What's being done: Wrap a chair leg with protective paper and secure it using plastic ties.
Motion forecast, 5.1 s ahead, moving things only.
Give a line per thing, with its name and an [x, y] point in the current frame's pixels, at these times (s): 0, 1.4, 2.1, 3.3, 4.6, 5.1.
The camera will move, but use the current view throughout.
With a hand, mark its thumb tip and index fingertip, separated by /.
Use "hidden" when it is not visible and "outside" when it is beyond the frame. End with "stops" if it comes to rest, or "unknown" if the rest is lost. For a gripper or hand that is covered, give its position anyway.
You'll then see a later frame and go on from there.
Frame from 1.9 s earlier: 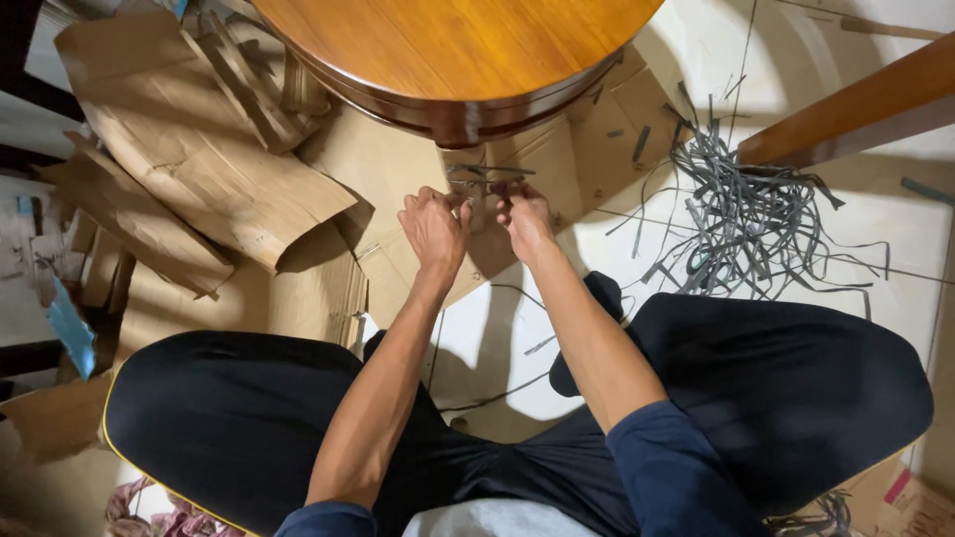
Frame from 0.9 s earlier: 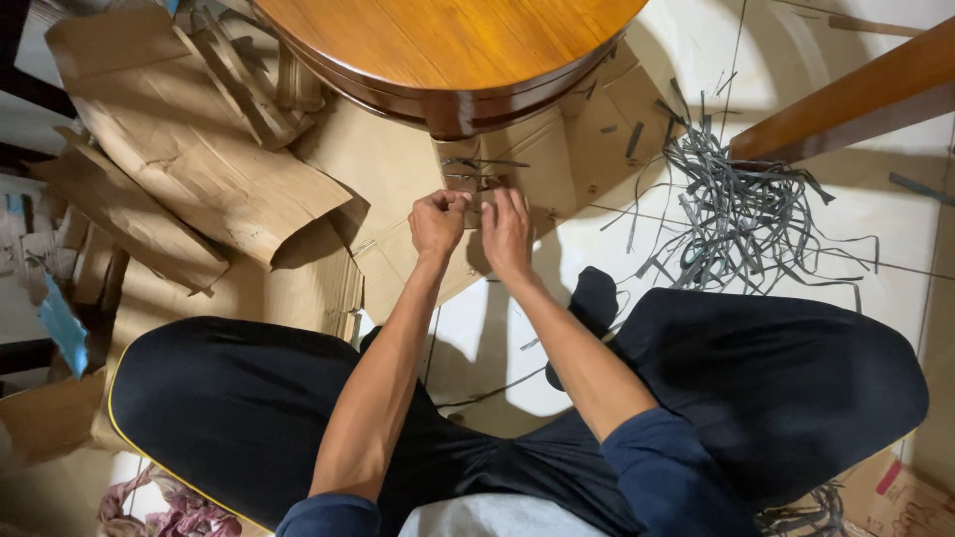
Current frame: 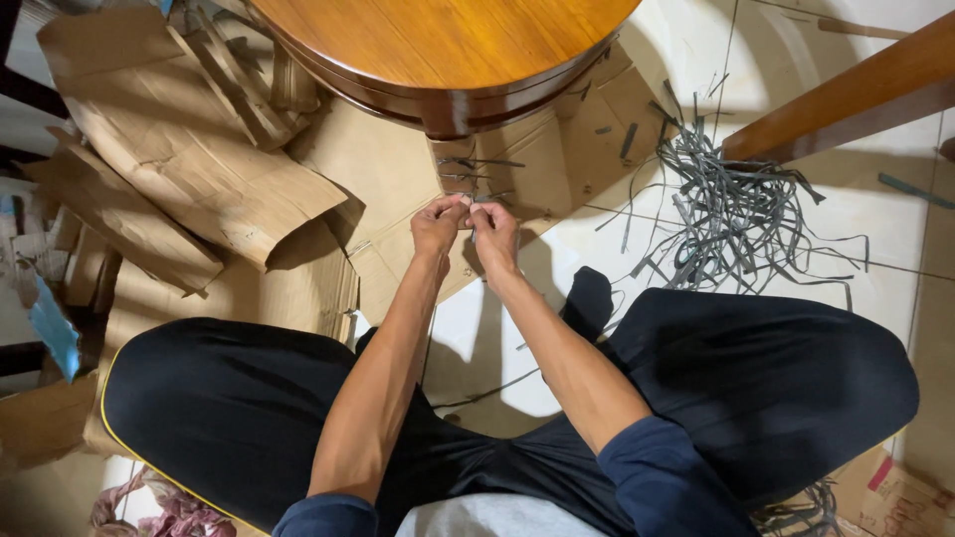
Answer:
gray plastic tie: hidden hidden hidden hidden [548, 231] [494, 239]
left hand: [466, 202]/[462, 198] [469, 208]/[469, 206] [461, 203]/[464, 203] [455, 203]/[451, 197] [522, 227]/[518, 234] [488, 251]/[487, 263]
right hand: [473, 207]/[468, 210] [474, 204]/[474, 199] [472, 214]/[468, 202] [506, 192]/[502, 197] [530, 258]/[561, 226] [500, 243]/[492, 242]

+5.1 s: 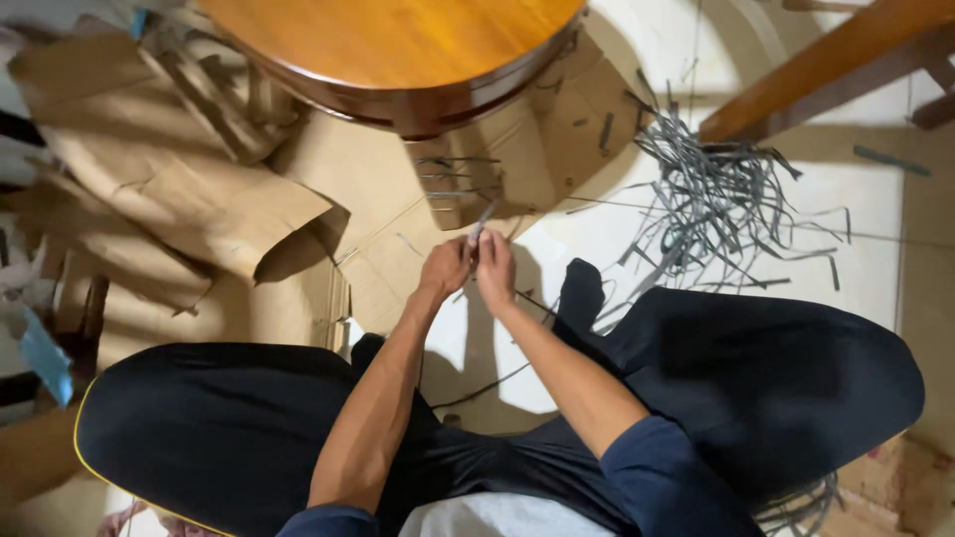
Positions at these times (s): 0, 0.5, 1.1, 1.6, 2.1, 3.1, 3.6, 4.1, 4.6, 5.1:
gray plastic tie: [476, 231] [486, 213] [453, 211] [446, 210] [453, 222] [459, 218] [458, 212] [452, 217] [451, 218] [456, 208]
left hand: [471, 244]/[472, 257] [439, 232]/[420, 204] [439, 210]/[432, 182] [426, 210]/[431, 196] [436, 225]/[440, 228] [456, 228]/[456, 225] [458, 220]/[454, 213] [447, 217]/[452, 228] [450, 222]/[450, 233] [447, 216]/[444, 222]
right hand: [481, 235]/[474, 235] [490, 209]/[489, 208] [453, 221]/[475, 226] [443, 216]/[471, 217] [470, 217]/[462, 218] [468, 222]/[465, 216] [460, 208]/[464, 208] [461, 222]/[456, 220] [455, 214]/[455, 216] [480, 201]/[479, 198]

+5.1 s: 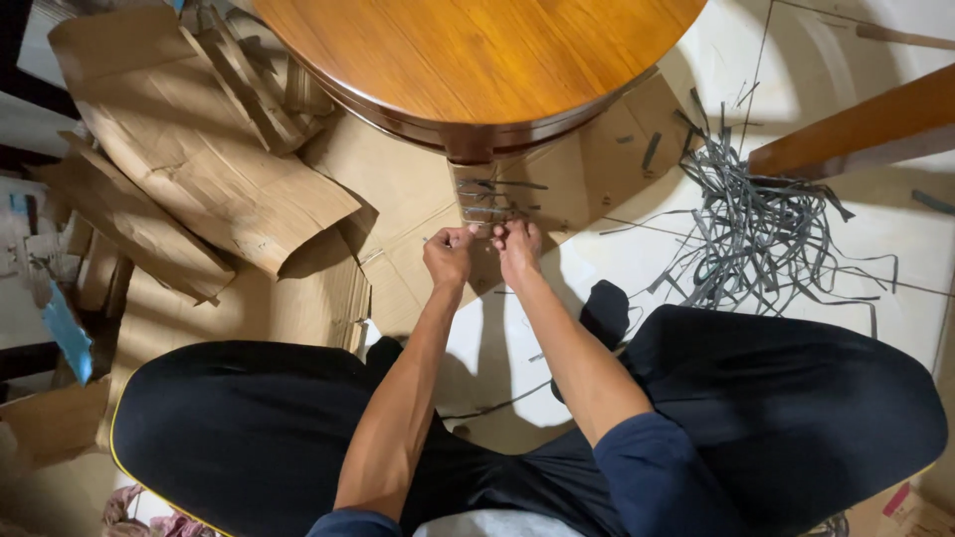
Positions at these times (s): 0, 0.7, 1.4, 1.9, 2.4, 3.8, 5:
left hand: [473, 232]/[469, 237] [474, 231]/[466, 233] [474, 235]/[475, 234] [484, 234]/[477, 231] [484, 237]/[483, 231] [482, 238]/[477, 234] outside
right hand: [509, 220]/[508, 218] [508, 207]/[505, 211] [496, 237]/[492, 236] [491, 244]/[490, 240] [494, 226]/[499, 227] [490, 231]/[494, 227] [724, 4]/outside

